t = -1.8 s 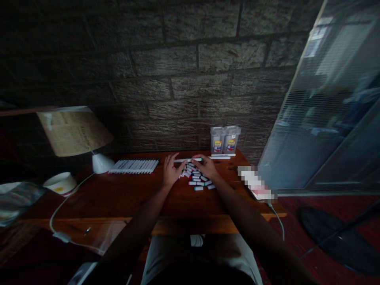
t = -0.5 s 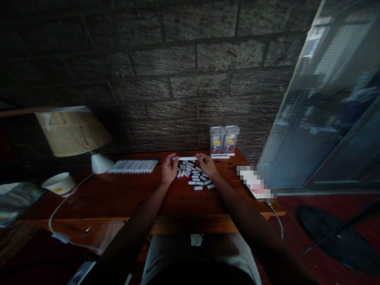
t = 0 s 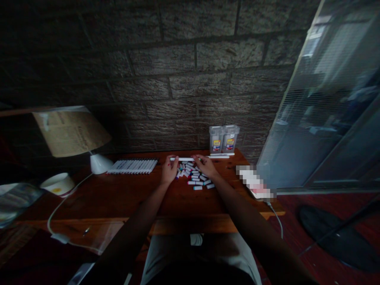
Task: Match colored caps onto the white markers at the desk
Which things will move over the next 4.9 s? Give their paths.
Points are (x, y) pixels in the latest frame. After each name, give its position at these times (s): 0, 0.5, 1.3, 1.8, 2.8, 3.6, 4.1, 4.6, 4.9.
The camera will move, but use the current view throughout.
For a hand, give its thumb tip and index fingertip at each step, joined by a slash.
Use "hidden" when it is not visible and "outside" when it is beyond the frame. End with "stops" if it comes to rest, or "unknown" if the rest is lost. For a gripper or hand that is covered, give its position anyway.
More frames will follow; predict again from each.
left hand: (177, 157)/(177, 157) (183, 160)/(182, 161) (180, 159)/(182, 159) (180, 159)/(182, 162) (180, 158)/(181, 166) (177, 155)/(176, 163) (181, 158)/(180, 155) stops
right hand: (193, 156)/(190, 159) (188, 164)/(188, 168) (188, 163)/(189, 167) (188, 163)/(189, 168) (188, 162)/(191, 169) (191, 158)/(192, 164) (191, 158)/(192, 165) (189, 163)/(190, 168) (189, 163)/(192, 170)

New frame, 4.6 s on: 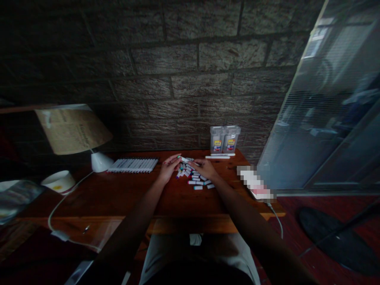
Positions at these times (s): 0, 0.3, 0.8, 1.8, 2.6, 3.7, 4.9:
green-tipped marker cap: (179, 158) (180, 158) (180, 158) (175, 162) (172, 157) (174, 158) hidden
left hand: (181, 159)/(181, 154) (183, 161)/(183, 156) (182, 160)/(182, 156) (183, 159)/(181, 163) (177, 156)/(175, 155) (180, 159)/(178, 153) (182, 158)/(180, 157)
right hand: (189, 163)/(190, 168) (190, 163)/(192, 170) (189, 163)/(194, 171) (188, 164)/(189, 164) (191, 159)/(193, 157) (194, 157)/(195, 167) (187, 164)/(188, 169)

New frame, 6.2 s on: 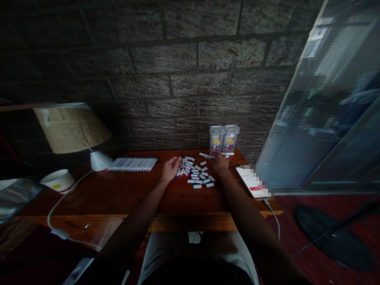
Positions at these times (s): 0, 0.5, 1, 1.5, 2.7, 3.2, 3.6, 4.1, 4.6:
white marker: (153, 164) (153, 164) (153, 164) (153, 164) (161, 163) (164, 164) (173, 158) stops
white marker cap: (203, 163) (203, 163) (203, 163) (203, 163) (202, 163) (201, 163) (201, 162) (198, 158) (194, 160)
left hand: (181, 158)/(182, 162) (180, 158)/(181, 163) (173, 158)/(172, 158) (166, 163)/(159, 161) (160, 164)/(159, 160) (165, 164)/(165, 163) (173, 160)/(177, 156) (177, 161)/(180, 160) (178, 162)/(183, 159)
right hand: (211, 159)/(211, 156) (217, 159)/(214, 156) (211, 159)/(208, 158) (207, 158)/(205, 158) (200, 163)/(198, 163) (198, 164)/(197, 164) (198, 165)/(196, 165) (199, 158)/(196, 158) (195, 164)/(191, 159)

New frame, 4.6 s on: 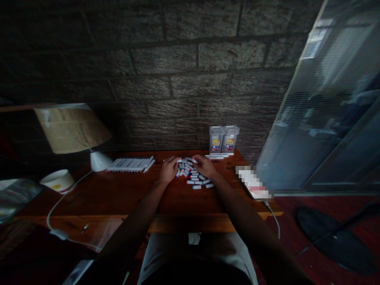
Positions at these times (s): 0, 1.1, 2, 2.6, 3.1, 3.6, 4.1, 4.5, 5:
right hand: (195, 164)/(191, 160) (190, 166)/(190, 164) (188, 165)/(187, 162) (192, 160)/(190, 160) (243, 166)/(237, 165) (254, 176)/(249, 176) (256, 175)/(252, 175) (261, 181)/(256, 180) (262, 186)/(257, 184)

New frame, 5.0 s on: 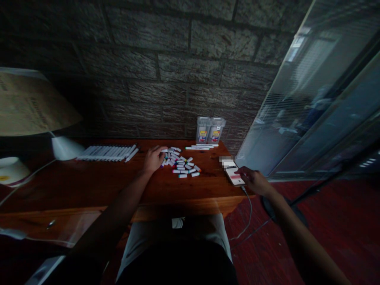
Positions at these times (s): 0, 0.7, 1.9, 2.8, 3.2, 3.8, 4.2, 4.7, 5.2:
left hand: (164, 153)/(168, 149) (163, 153)/(168, 149) (167, 152)/(170, 148) (168, 153)/(173, 150) (174, 154)/(178, 152) (168, 146)/(169, 155) (165, 145)/(166, 154) stops
right hand: (241, 174)/(237, 173) (224, 171)/(237, 167) (185, 152)/(186, 147) (177, 154)/(179, 150) (176, 155)/(177, 155) (181, 155)/(180, 156) (221, 155)/(229, 166) (239, 160)/(236, 166) (236, 161)/(232, 165)

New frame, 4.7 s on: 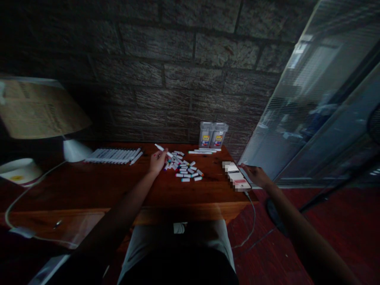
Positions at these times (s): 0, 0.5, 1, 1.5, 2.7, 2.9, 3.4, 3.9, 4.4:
right hand: (242, 165)/(239, 171) (239, 166)/(235, 170) (238, 166)/(236, 172) (227, 160)/(226, 169) (188, 155)/(188, 151) (186, 155)/(187, 155) (184, 158)/(185, 156) stops

